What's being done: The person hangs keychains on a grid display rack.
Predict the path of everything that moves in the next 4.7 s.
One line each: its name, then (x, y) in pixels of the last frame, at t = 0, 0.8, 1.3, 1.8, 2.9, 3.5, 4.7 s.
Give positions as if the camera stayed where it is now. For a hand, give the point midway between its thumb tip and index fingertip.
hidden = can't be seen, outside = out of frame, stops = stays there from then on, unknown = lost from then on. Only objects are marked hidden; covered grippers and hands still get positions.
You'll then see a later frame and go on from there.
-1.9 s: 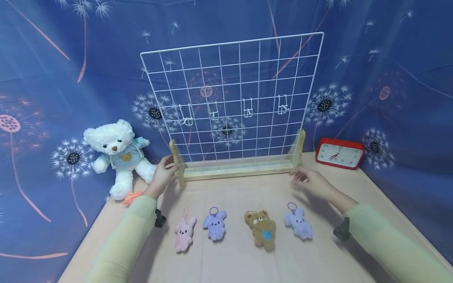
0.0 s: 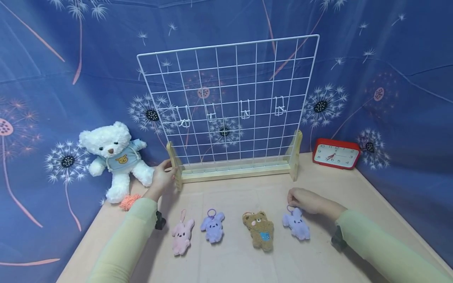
purple plush bunny keychain: (298, 226) (298, 225) (298, 226) (298, 226) (284, 198) (280, 176) (278, 135)
right hand: (296, 205) (291, 207) (291, 210) (292, 208) (293, 180) (292, 158) (295, 110)

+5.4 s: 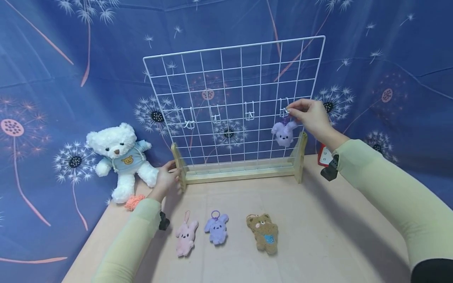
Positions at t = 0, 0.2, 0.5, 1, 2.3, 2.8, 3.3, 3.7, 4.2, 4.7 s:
right hand: (293, 108) (293, 107) (294, 106) (301, 111) (261, 196) (254, 216) (255, 217) (255, 215) (255, 211) (255, 202)

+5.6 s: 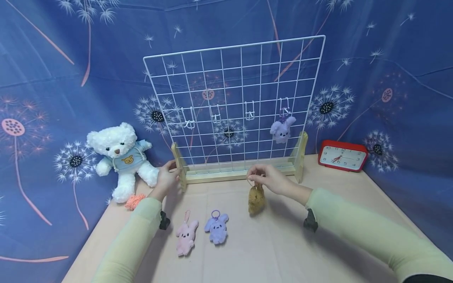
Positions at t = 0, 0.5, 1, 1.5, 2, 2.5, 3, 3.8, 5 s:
brown plush bear keychain: (256, 200) (255, 182) (253, 160) (253, 146) (254, 140) (253, 139) stops
right hand: (253, 179) (253, 158) (253, 132) (256, 115) (255, 110) (255, 110) (256, 109) (263, 124) (218, 207)

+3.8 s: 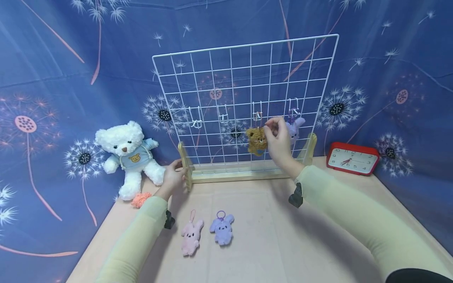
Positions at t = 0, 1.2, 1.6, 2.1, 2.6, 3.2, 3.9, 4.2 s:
right hand: (271, 125) (224, 208) (221, 216) (222, 218) (222, 218) (223, 217) (225, 211) (226, 205)

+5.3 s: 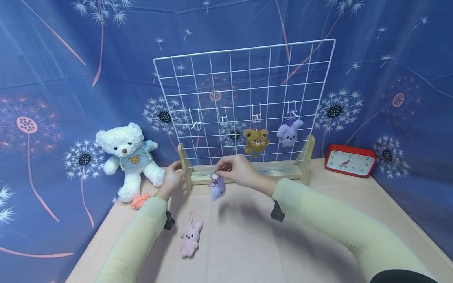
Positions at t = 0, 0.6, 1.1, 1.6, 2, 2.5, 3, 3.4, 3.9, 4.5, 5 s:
purple plush bunny keychain: (219, 188) (221, 169) (223, 153) (224, 142) (225, 144) (224, 141) stops
right hand: (219, 173) (222, 153) (225, 133) (227, 119) (228, 119) (229, 117) (233, 116) (227, 135) (201, 179) (196, 202) (197, 211)

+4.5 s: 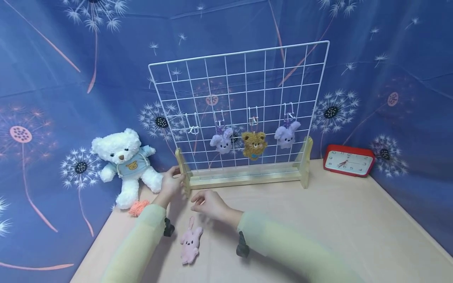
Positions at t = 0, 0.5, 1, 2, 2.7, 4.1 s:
pink plush bunny keychain: (190, 245) (190, 245) (190, 246) (191, 244) (194, 229) (192, 168)
right hand: (195, 207) (196, 216) (195, 219) (195, 214) (190, 203) (188, 139)

